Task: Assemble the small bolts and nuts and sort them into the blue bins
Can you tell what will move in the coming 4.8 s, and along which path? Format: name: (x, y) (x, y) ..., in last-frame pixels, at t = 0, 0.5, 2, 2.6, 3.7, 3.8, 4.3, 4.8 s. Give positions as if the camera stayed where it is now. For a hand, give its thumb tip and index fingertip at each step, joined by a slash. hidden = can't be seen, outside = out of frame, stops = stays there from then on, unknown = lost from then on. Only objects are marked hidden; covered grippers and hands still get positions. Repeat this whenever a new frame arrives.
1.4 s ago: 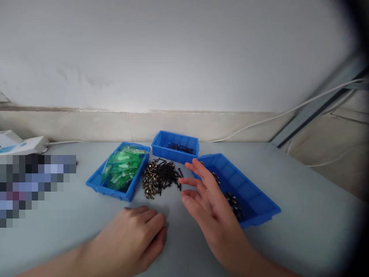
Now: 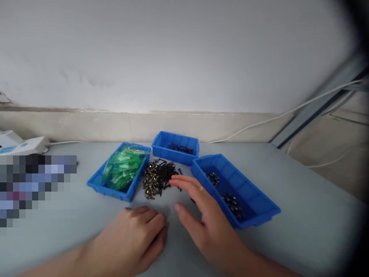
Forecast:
small metal bolt with nut: hidden hidden hidden (164, 219) (162, 223) (161, 224) (162, 226) hidden
left hand: (162, 231)/(159, 241) (169, 267)/outside (170, 264)/(154, 275) (175, 260)/(156, 271) (173, 252)/(161, 263) (173, 252)/(162, 263) (172, 251)/(160, 263) (171, 250)/(160, 262)
right hand: (180, 204)/(169, 184) (174, 219)/(153, 208) unknown

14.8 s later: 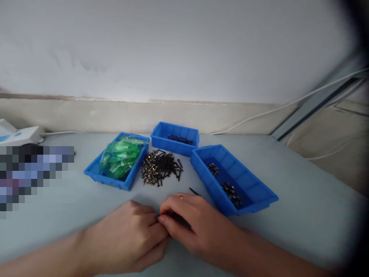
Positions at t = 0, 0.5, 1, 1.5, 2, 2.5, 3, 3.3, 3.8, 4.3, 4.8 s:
right hand: (162, 220)/(164, 224) (162, 220)/(165, 225) (162, 220)/(164, 225) (163, 219)/(163, 224) (162, 219)/(163, 224) (161, 220)/(163, 227) (159, 219)/(158, 228) stops

